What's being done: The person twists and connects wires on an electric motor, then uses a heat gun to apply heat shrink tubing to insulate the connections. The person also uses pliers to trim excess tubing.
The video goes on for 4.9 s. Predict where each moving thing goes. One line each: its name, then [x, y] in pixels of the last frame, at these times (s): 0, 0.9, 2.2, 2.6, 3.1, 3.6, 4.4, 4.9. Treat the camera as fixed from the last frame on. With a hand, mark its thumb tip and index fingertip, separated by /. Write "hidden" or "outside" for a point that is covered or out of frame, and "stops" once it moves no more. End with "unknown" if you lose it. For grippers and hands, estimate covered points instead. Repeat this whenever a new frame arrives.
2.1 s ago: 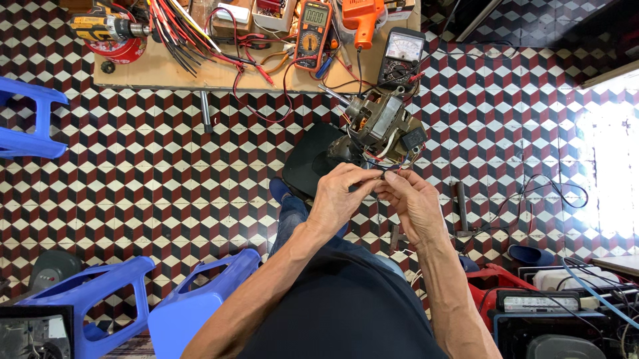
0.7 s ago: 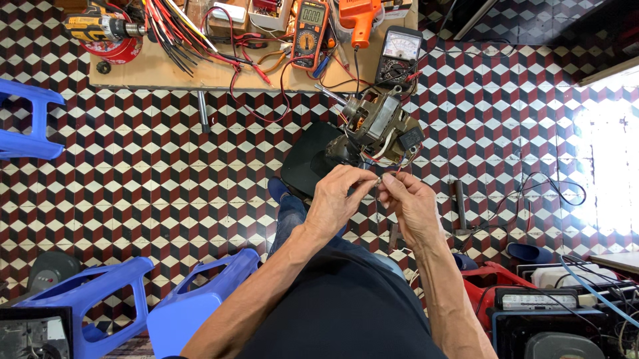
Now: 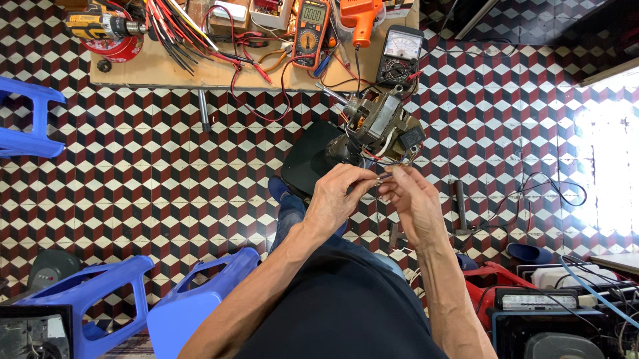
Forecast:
motor lead wires: [383, 172] [388, 167] [385, 170] [383, 176] [381, 176] [382, 177] [378, 170] [367, 165]
left hand: [372, 185]/[374, 176] [389, 178]/[380, 182] [378, 183]/[379, 178] [374, 192]/[375, 185] [375, 188]/[375, 183] [373, 190]/[375, 183] [363, 177]/[361, 166] [351, 173]/[352, 159]
right hand: [399, 174]/[390, 171] [398, 166]/[394, 165] [398, 171]/[396, 169] [398, 174]/[392, 172] [386, 183]/[380, 180] [388, 186]/[381, 181] [406, 180]/[400, 177] [387, 166]/[376, 171]

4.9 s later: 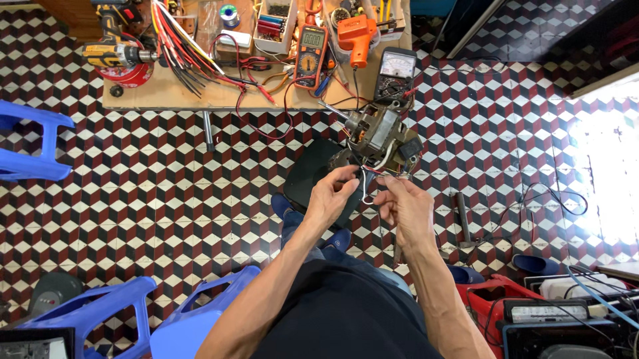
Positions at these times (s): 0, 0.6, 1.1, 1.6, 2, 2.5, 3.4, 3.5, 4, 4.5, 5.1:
motor lead wires: [370, 176] [354, 171] [356, 160] [357, 158] [357, 164] [362, 166] [380, 182] [381, 181] [379, 178] [376, 173] [376, 166]
left hand: [355, 183]/[355, 170] [332, 173]/[334, 171] [342, 129]/[347, 122] [348, 151]/[354, 154] [347, 163]/[351, 164] [347, 167]/[354, 168] [335, 161]/[337, 154] [333, 166]/[330, 158] [358, 163]/[360, 164] [359, 168]/[363, 166] [361, 168]/[361, 165]
right hand: [389, 176]/[379, 181] [364, 180]/[360, 169] [363, 177]/[366, 171] [376, 171]/[383, 171] [376, 171]/[383, 172] [383, 172]/[387, 167] [418, 189]/[413, 182] [418, 190]/[413, 182] [400, 195]/[396, 188] [398, 184]/[393, 178] [398, 183]/[393, 173]

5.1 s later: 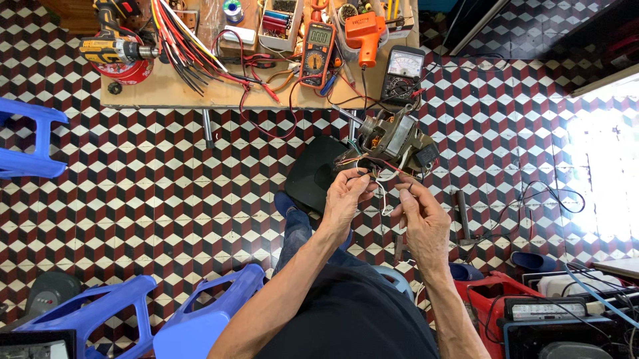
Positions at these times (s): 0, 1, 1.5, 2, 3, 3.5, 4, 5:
motor lead wires: [382, 177] [384, 192] [394, 206] [384, 194] [376, 180] [369, 184] [367, 184] [369, 204]
left hand: [365, 177]/[365, 173] [365, 174]/[366, 166] [365, 206]/[372, 197] [395, 230]/[401, 223] [363, 180]/[370, 177] [368, 184]/[367, 178] [360, 187]/[363, 189] [360, 203]/[362, 203]
right hand: [405, 195]/[399, 184] [401, 212]/[399, 205] [425, 213]/[421, 203] [423, 204]/[423, 194] [389, 186]/[392, 183] [376, 200]/[379, 195] [379, 192]/[380, 185] [396, 227]/[405, 216]

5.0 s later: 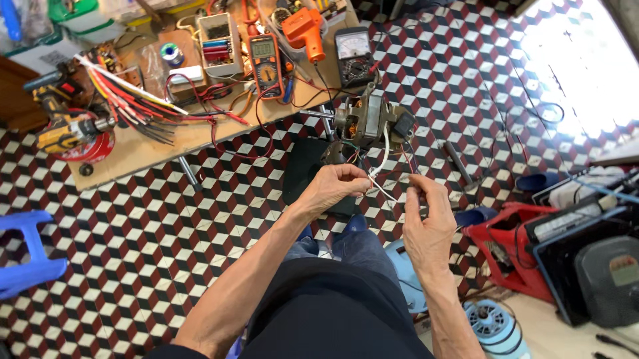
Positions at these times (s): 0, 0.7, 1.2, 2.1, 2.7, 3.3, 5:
motor lead wires: [376, 182] [371, 180] [375, 182] [373, 179] [374, 177] [375, 168] hidden
left hand: [367, 183]/[367, 183] [359, 178]/[364, 177] [363, 183]/[365, 180] [361, 180]/[359, 175] [366, 181]/[365, 175] [368, 170]/[362, 165] outside
right hand: [411, 192]/[414, 178] [437, 214]/[429, 200] [372, 190]/[368, 189] [378, 190]/[371, 189] [377, 183]/[368, 187] [386, 174]/[392, 176] unknown

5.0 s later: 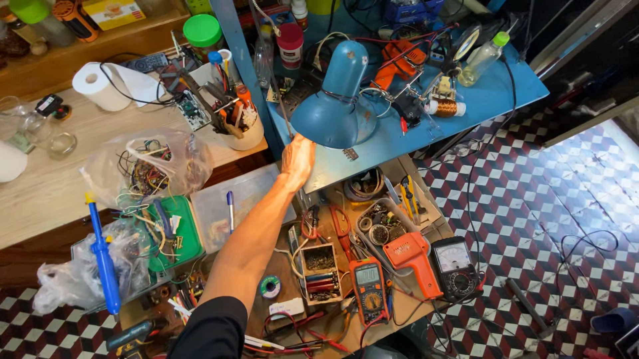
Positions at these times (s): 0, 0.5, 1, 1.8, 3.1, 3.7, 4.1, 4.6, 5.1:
left hand: [309, 142]/[313, 131] [321, 137]/[325, 130] [326, 157]/[326, 151] outside outside outside outside outside outside

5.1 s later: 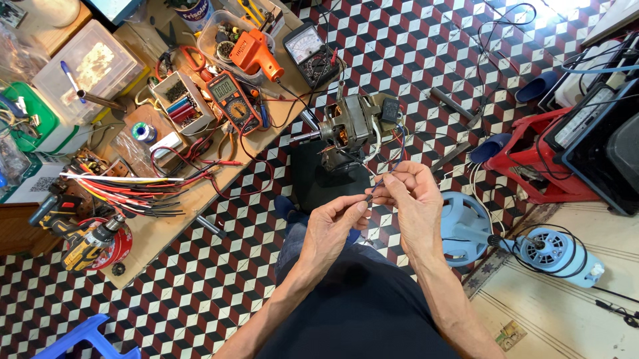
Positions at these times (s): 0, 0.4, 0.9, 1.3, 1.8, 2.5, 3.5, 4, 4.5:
motor lead wires: [374, 177] [375, 176] [377, 175] [378, 174] [377, 174] [367, 176] [369, 170] [375, 167] [377, 164]
small black heat shrink tubing piece: [368, 198] [370, 197] [375, 185] [378, 184] hidden hidden hidden hidden hidden
left hand: [363, 206]/[371, 199] [363, 200]/[369, 198] [369, 189]/[373, 187] [370, 185]/[379, 184] [371, 191]/[372, 192] [361, 194]/[357, 188] [365, 200]/[362, 207] [376, 180]/[356, 177] [366, 171]/[356, 171]
right hand: [392, 176]/[394, 167] [389, 176]/[393, 168] [387, 177]/[388, 173] [389, 176]/[389, 172] [390, 175]/[383, 176] [373, 195]/[371, 183] [383, 195]/[374, 188] [411, 145]/[406, 137] [433, 118]/[426, 114]

